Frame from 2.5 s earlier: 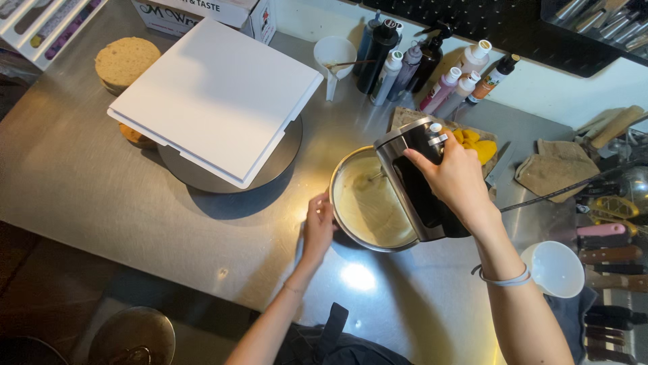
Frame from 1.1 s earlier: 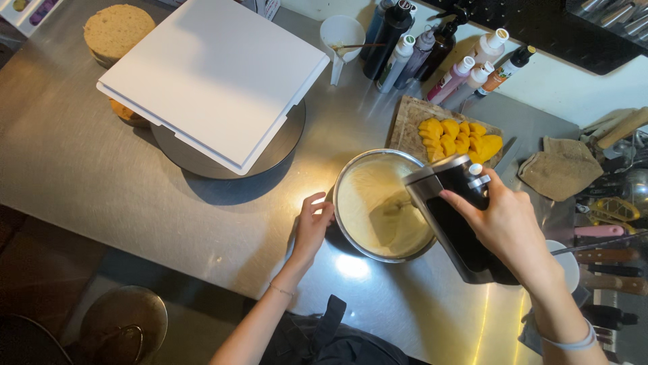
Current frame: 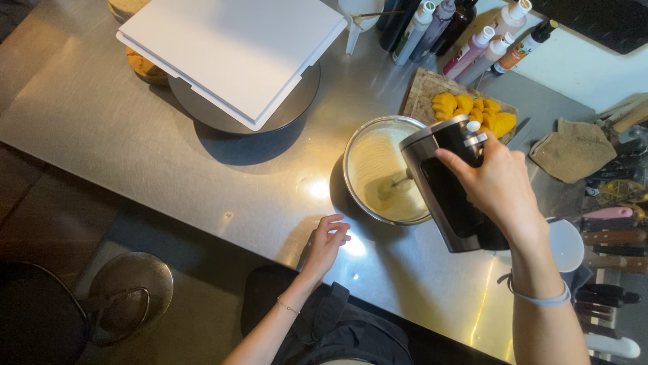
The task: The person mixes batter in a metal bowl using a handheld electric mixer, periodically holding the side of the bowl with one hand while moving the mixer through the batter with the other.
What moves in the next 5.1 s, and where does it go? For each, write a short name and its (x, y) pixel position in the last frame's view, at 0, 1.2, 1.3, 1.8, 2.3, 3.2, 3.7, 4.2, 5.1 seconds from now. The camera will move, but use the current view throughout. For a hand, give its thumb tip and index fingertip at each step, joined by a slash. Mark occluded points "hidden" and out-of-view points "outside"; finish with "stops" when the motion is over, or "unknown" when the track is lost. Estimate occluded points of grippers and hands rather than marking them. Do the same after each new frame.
black and silver electric hand mixer: (453, 186) (445, 164) (437, 162) (432, 156) (437, 161) (440, 170) (444, 166) (441, 165) (436, 155)
left hand: (344, 228)/(342, 218) (358, 208)/(342, 184) (353, 198)/(340, 174) (342, 153)/(344, 144) (371, 227)/(367, 223) (358, 145)/(362, 139) (345, 152)/(344, 145) (352, 182)/(346, 162) (361, 200)/(347, 179)
right hand: (439, 153)/(473, 150) (437, 133)/(466, 125) (429, 136)/(455, 124) (424, 145)/(445, 122) (431, 135)/(457, 129) (432, 165)/(445, 134) (441, 161)/(461, 131) (440, 161)/(458, 130) (431, 143)/(450, 123)

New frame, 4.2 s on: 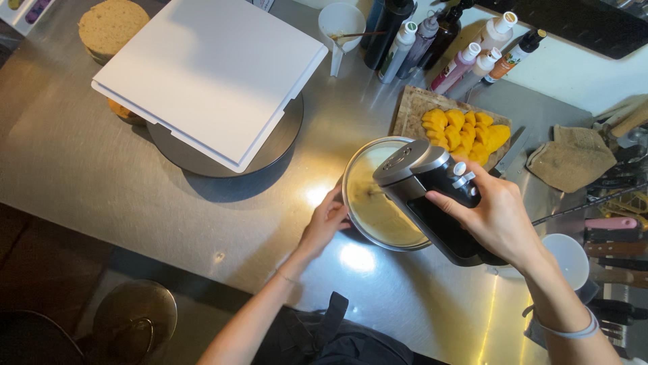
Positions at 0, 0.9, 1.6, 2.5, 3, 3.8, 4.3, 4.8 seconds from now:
black and silver electric hand mixer: (435, 201) (429, 190) (447, 225) (452, 231) (428, 200) (470, 230) (436, 183) (454, 228)
left hand: (347, 209)/(340, 186) (357, 228)/(341, 205) (333, 176)/(333, 166) (350, 171)/(346, 155) (338, 209)/(338, 205) (340, 195)/(340, 194) (338, 234)/(342, 232) (337, 244)/(341, 243)
right hand: (434, 197)/(451, 162) (423, 179)/(441, 155) (440, 223)/(459, 188) (443, 223)/(462, 190) (424, 190)/(442, 167) (455, 213)/(486, 185) (421, 151)/(452, 157) (437, 199)/(472, 189)

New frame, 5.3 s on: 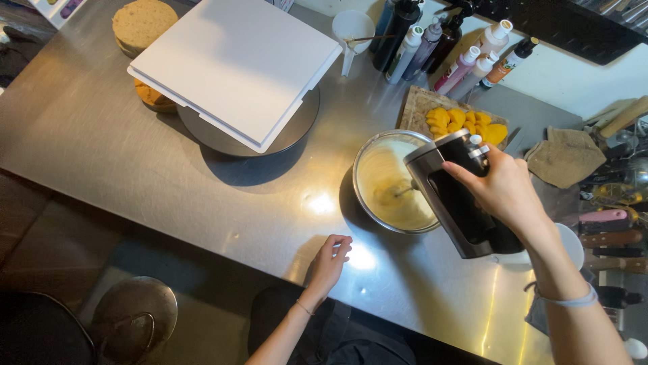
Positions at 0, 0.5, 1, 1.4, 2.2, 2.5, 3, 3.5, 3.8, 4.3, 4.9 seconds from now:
black and silver electric hand mixer: (460, 195) (443, 169) (466, 176) (450, 165) (444, 181) (481, 195) (489, 201) (447, 173) (453, 200) (458, 191) (479, 208)
left hand: (348, 242)/(351, 242) (382, 255)/(378, 251) (380, 229)/(377, 238) (351, 181)/(351, 186) (381, 227)/(375, 228) (385, 225)/(380, 234) (348, 196)/(348, 202) (355, 180)/(351, 187) (362, 166)/(361, 176) (355, 205)/(361, 211) (359, 200)/(356, 203)
right hand: (448, 168)/(476, 167) (431, 142)/(448, 139) (443, 157)/(463, 142) (437, 139)/(462, 134) (426, 160)/(449, 142) (460, 167)/(487, 158) (471, 176)/(495, 170) (439, 159)/(457, 139) (439, 195)/(456, 170) (451, 180)/(462, 159) (470, 200)/(477, 169)

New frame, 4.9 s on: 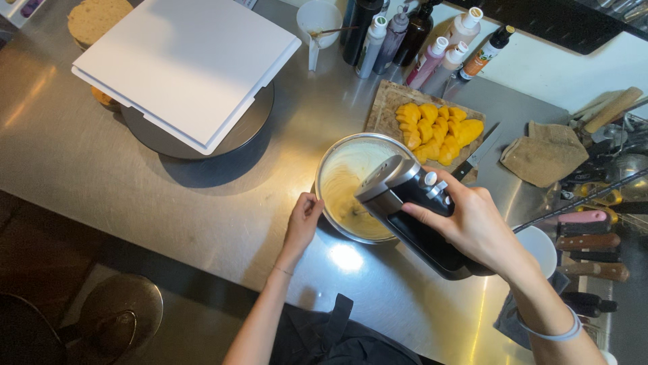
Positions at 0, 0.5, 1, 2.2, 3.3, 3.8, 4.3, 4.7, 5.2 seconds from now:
black and silver electric hand mixer: (420, 215) (399, 201) (426, 222) (453, 232) (443, 205) (403, 192) (416, 206) (400, 195) (441, 221)
metal mixing bowl with batter: (370, 188) (364, 189) (370, 188) (379, 195) (367, 197) (362, 193) (363, 193) (362, 189) (374, 203)
left hand: (321, 202)/(318, 205) (307, 190)/(312, 184) (322, 199)/(320, 206) (325, 178)/(325, 178) (316, 208)/(313, 194) (317, 170)/(319, 161) (325, 224)/(312, 214) (333, 227)/(329, 229) (331, 182)/(328, 183)
right hand: (408, 207)/(421, 172) (387, 198)/(400, 164) (411, 217)/(423, 176) (435, 221)/(451, 185) (427, 186)/(455, 158) (387, 176)/(409, 154) (402, 188)/(425, 161) (386, 177)/(406, 151) (420, 203)/(447, 175)

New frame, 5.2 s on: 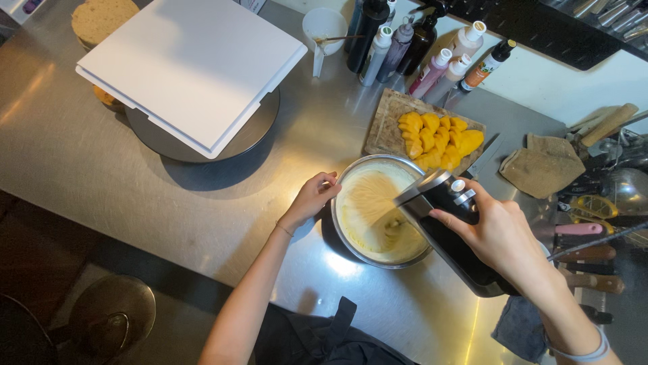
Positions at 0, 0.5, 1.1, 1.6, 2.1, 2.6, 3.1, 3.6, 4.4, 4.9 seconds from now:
black and silver electric hand mixer: (455, 231) (437, 213) (459, 227) (441, 229) (438, 226) (446, 223) (461, 232) (460, 247) (448, 227) (476, 244)
metal mixing bowl with batter: (386, 211) (386, 211) (392, 211) (398, 211) (401, 212) (406, 217) (409, 223) stops
left hand: (339, 188)/(336, 189) (337, 255)/(343, 251) (358, 255)/(354, 252) (354, 243)/(350, 246) (344, 222)/(342, 225) (369, 278)/(369, 270) (353, 217)/(353, 224) (346, 220)/(349, 220) (350, 241)/(355, 245) (351, 236)/(355, 245)
right hand: (434, 213)/(461, 185) (428, 188)/(454, 171) (448, 201)/(474, 183) (429, 221)/(440, 186) (429, 224)/(441, 187) (439, 201)/(461, 180) (451, 205)/(479, 189) (449, 226)/(471, 211) (440, 202)/(461, 185) (465, 224)/(492, 201)

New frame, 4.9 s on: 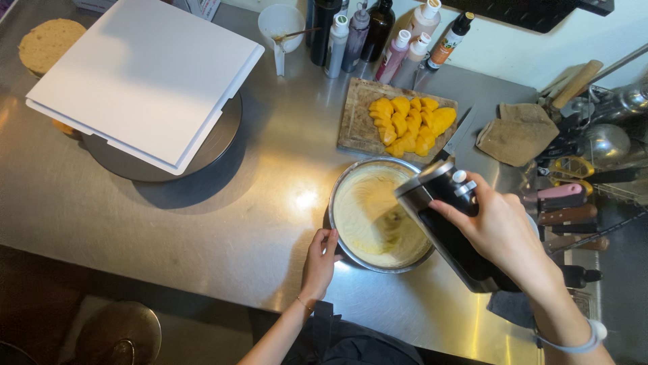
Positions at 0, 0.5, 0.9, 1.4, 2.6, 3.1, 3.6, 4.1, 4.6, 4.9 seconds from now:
black and silver electric hand mixer: (453, 225) (430, 217) (421, 209) (425, 219) (426, 208) (433, 216) (438, 249) (440, 209) (455, 234) (444, 208)
metal mixing bowl with batter: (385, 215) (385, 208) (387, 205) (392, 214) (389, 206) (396, 215) (397, 211) (405, 215) (394, 197) (395, 204)
left hand: (335, 231)/(341, 239) (330, 215)/(333, 224) (336, 231)/(340, 234) (334, 216)/(338, 217) (345, 239)/(350, 241) (329, 211)/(337, 212) (347, 234)/(350, 234) (346, 210)/(348, 211) (359, 243)/(361, 245) (346, 231)/(344, 222)
right hand: (439, 206)/(464, 180) (416, 204)/(431, 179) (414, 200)/(429, 170) (414, 204)/(433, 175) (422, 184)/(440, 166) (422, 192)/(442, 172) (423, 241)/(440, 198) (430, 183)/(451, 164) (437, 217)/(461, 187) (432, 185)/(456, 172)

